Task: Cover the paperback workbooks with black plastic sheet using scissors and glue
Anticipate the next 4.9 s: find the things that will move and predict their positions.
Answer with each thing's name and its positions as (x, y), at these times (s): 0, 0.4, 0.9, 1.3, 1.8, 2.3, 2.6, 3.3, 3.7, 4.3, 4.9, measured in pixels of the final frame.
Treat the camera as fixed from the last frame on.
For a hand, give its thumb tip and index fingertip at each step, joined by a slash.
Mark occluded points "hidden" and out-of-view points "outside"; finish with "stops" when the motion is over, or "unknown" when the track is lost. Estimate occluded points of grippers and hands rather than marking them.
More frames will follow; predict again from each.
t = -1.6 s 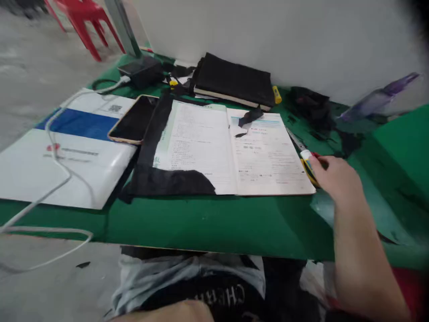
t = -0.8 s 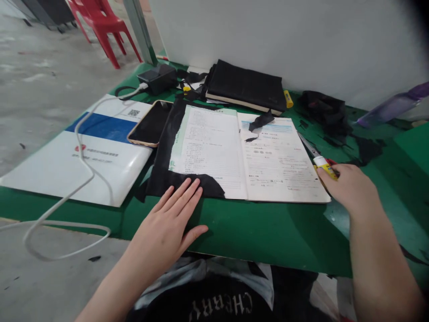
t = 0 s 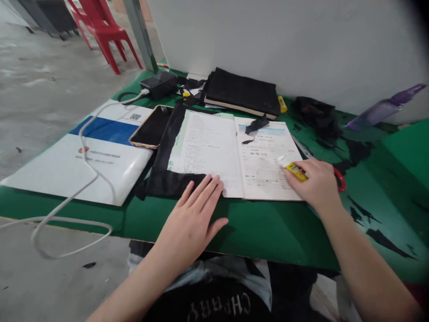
yellow glue stick with white tip: (294, 169) (308, 167) stops
scissors with red and yellow handles: (310, 157) (310, 157) (311, 159) (330, 141) (306, 147) (258, 158) (264, 159) (274, 153) (273, 149) (286, 139) (278, 143)
open workbook with black plastic cover: (233, 155) (233, 155) (233, 155) (233, 155) (233, 155) (233, 156) (240, 156) (257, 151) stops
left hand: (225, 218)/(222, 186) (229, 226)/(226, 189) (229, 225)/(227, 189) (220, 215)/(221, 187) (205, 175)/(206, 169) (226, 200)/(229, 172) (238, 196)/(240, 172) (253, 188)/(253, 165) (238, 175)/(241, 171) (233, 173)/(240, 169) (236, 171)/(235, 173)
right hand: (288, 171)/(294, 166) (309, 164)/(306, 158) (315, 169)/(322, 169) (326, 161)/(344, 149) (301, 170)/(308, 156) (263, 171)/(269, 160) (269, 170)/(275, 161) (280, 165)/(289, 156) (278, 161)/(288, 156) (284, 155)/(292, 144) (276, 160)/(285, 148)

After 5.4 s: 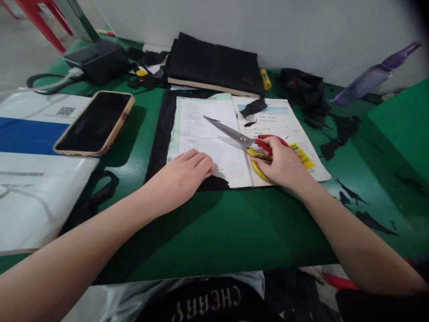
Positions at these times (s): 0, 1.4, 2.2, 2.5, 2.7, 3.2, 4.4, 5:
scissors with red and yellow handles: (247, 143) (294, 146) (271, 201) (261, 196) (257, 195) (257, 195) (253, 192) (255, 192)
right hand: (253, 158)/(259, 142) (287, 183)/(299, 153) (276, 226)/(287, 205) (268, 221)/(276, 198) (263, 219)/(272, 197) (264, 218)/(273, 195) (258, 217)/(269, 198) (262, 213)/(273, 200)

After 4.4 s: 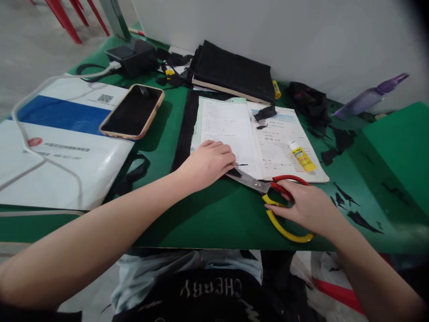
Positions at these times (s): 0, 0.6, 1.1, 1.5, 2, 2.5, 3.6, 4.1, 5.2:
scissors with red and yellow handles: (263, 186) (264, 186) (266, 184) (261, 180) (260, 181) (264, 178) (280, 135) (281, 139) (265, 143)
small black plastic offcut: hidden hidden hidden hidden (228, 162) (220, 138) hidden hidden hidden
left hand: (232, 164)/(231, 167) (231, 163)/(232, 166) (232, 164)/(233, 167) (232, 165)/(233, 168) (232, 163)/(233, 167) (215, 133)/(219, 140) (186, 120)/(196, 118) (194, 123)/(203, 123) (182, 142)/(183, 131)
right hand: (268, 206)/(277, 192) (271, 203)/(280, 194) (270, 203)/(278, 184) (264, 199)/(273, 183) (264, 199)/(276, 186) (266, 195)/(276, 192) (284, 144)/(283, 139) (281, 149)/(285, 144) (262, 159)/(273, 147)

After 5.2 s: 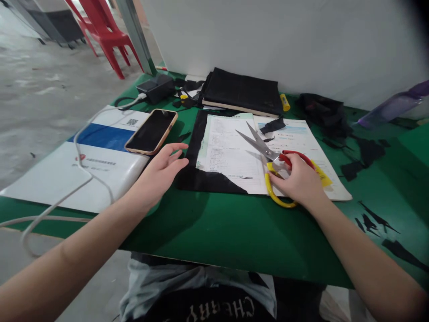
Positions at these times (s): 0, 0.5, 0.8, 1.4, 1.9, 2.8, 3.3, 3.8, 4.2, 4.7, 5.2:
scissors with red and yellow handles: (271, 156) (272, 157) (271, 156) (270, 158) (273, 159) (267, 184) stops
left hand: (187, 157)/(189, 147) (173, 146)/(174, 140) (171, 147)/(183, 147) (228, 171)/(231, 176) (228, 171)/(227, 163) (223, 173)/(222, 160) (224, 177)/(223, 160) (225, 176)/(221, 159) (225, 173)/(223, 163) (226, 176)/(223, 163) (225, 178)/(224, 165)
right hand: (268, 172)/(281, 159) (268, 173)/(280, 160) (267, 173)/(279, 159) (267, 173)/(279, 159) (271, 180)/(277, 163) (276, 202)/(276, 182) (276, 201)/(275, 181) (272, 199)/(274, 181) (273, 199)/(276, 183) (275, 195)/(277, 182) (277, 195)/(278, 183)

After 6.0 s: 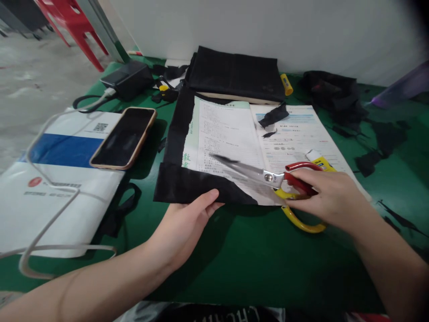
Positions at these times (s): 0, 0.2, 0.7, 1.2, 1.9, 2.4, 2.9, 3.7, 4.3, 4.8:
scissors with red and yellow handles: (273, 180) (284, 159) (286, 159) (291, 160) (306, 222) (300, 232) (296, 231) (324, 220) (358, 136) (296, 151)
left hand: (216, 193)/(222, 192) (216, 191)/(219, 176) (219, 195)/(225, 185) (229, 202)/(236, 205) (243, 201)/(241, 182) (242, 199)/(245, 183) (242, 199)/(241, 178) (242, 199)/(244, 201) (271, 261)/(274, 262) (262, 280)/(273, 291)
right hand: (282, 196)/(287, 180) (286, 180)/(296, 167) (287, 178)/(293, 163) (284, 180)/(290, 169) (294, 234)/(305, 208) (294, 244)/(307, 224) (291, 244)/(304, 227) (303, 230)/(316, 219) (322, 164)/(342, 155) (290, 166)/(299, 162)

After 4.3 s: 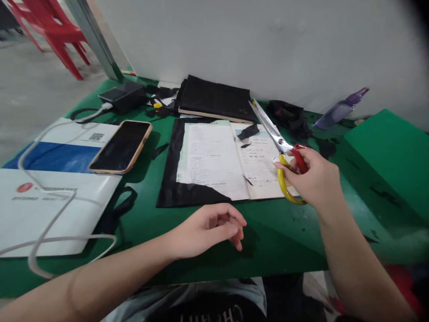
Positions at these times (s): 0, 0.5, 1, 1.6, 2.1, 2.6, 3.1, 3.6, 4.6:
yellow glue stick with white tip: (278, 165) (278, 165) (278, 165) (278, 165) (278, 165) (291, 161) (303, 156) (305, 156) (309, 158)
scissors with red and yellow handles: (284, 146) (259, 156) (256, 158) (255, 159) (254, 161) (260, 158) (260, 158) (260, 158) (271, 150)
left hand: (243, 225)/(246, 228) (238, 243)/(246, 251) (236, 236)/(244, 242) (234, 235)/(242, 241) (236, 236)/(244, 242) stops
right hand: (277, 165)/(288, 159) (259, 169)/(267, 166) (258, 171)/(269, 158) (257, 172)/(267, 166) (258, 174)/(267, 171) (285, 161)/(293, 159) (302, 156)/(307, 154) (303, 155)/(310, 152) (273, 165)/(283, 168)

